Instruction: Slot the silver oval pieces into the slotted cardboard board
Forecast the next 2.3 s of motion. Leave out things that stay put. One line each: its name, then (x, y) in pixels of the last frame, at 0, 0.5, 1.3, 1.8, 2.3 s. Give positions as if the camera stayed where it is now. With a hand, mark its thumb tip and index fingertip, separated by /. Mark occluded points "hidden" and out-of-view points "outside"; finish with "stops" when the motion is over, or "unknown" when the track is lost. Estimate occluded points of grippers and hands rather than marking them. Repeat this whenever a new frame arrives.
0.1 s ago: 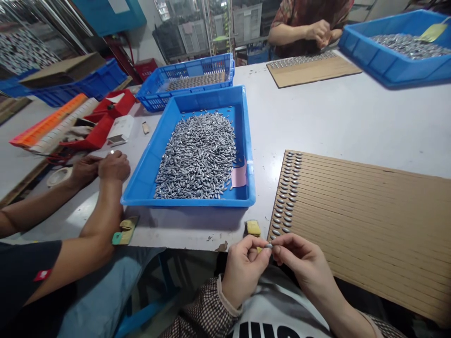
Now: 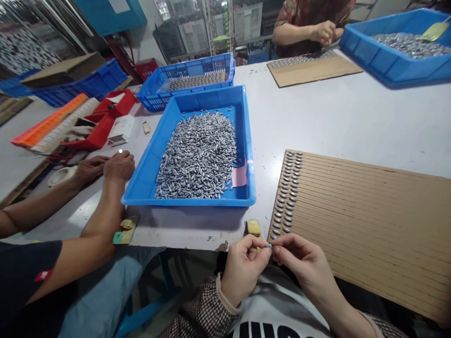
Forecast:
left hand: (269, 250)/(266, 253) (267, 248)/(267, 254) (264, 249)/(267, 251) (264, 250)/(267, 251) (258, 252)/(262, 252)

